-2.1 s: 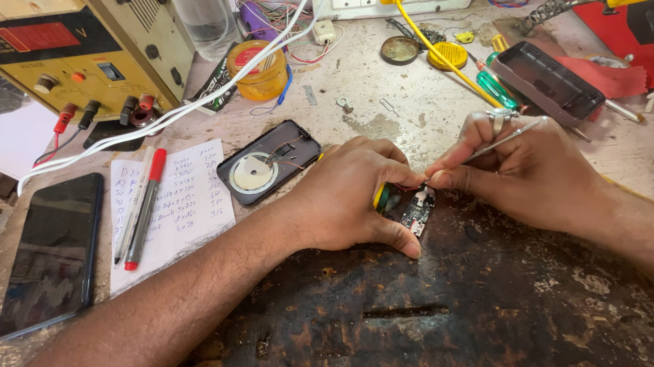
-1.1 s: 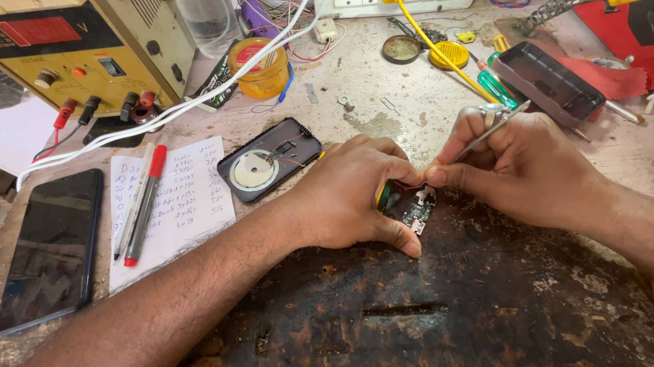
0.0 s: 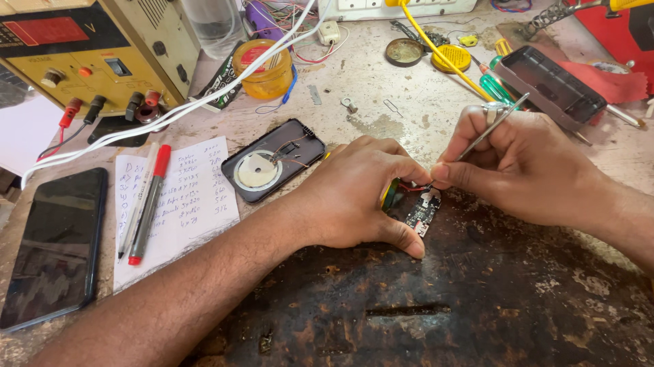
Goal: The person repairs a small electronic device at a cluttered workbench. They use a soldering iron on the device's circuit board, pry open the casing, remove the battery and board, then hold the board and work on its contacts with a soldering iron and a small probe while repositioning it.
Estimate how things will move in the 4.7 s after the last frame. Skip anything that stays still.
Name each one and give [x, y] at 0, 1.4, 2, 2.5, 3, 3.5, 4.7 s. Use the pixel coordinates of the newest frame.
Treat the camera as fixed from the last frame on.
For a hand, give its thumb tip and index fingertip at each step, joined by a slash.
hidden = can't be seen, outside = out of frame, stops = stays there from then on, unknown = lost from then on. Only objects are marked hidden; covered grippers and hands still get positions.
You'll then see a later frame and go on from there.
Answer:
small circuit board with wired battery: [423, 211] [424, 211] [422, 211] [423, 210] [414, 184] [409, 176] [417, 173]
thin metal probe tool: [487, 131] [492, 148] [494, 149] [494, 149] [446, 133] [442, 157] [477, 154]
left hand: [419, 259]/[421, 182] [422, 261]/[426, 183] [418, 261]/[425, 182] [418, 261]/[423, 179] [423, 236]/[410, 154] [422, 193]/[413, 147] [411, 172]/[421, 136]
right hand: [443, 171]/[447, 171] [447, 183]/[446, 183] [448, 185]/[444, 182] [448, 184]/[442, 182] [449, 172]/[452, 145] [444, 174]/[450, 146] [508, 162]/[511, 147]

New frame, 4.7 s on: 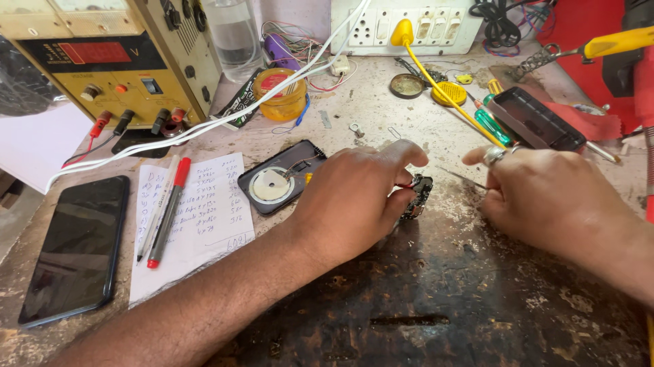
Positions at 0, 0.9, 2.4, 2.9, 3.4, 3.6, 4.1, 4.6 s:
thin metal probe tool: [472, 181] [523, 154] [511, 175] [510, 172] [502, 174] [508, 167] [511, 161] [506, 156]
left hand: [411, 194]/[421, 162] [419, 194]/[436, 147] [425, 194]/[450, 134] [425, 194]/[446, 137] stops
right hand: [501, 190]/[504, 176] [473, 183]/[480, 168] [464, 184]/[472, 174] [469, 187]/[466, 182] [464, 188]/[468, 176] [467, 187]/[472, 174] [470, 179]/[481, 166] [464, 181]/[465, 173]

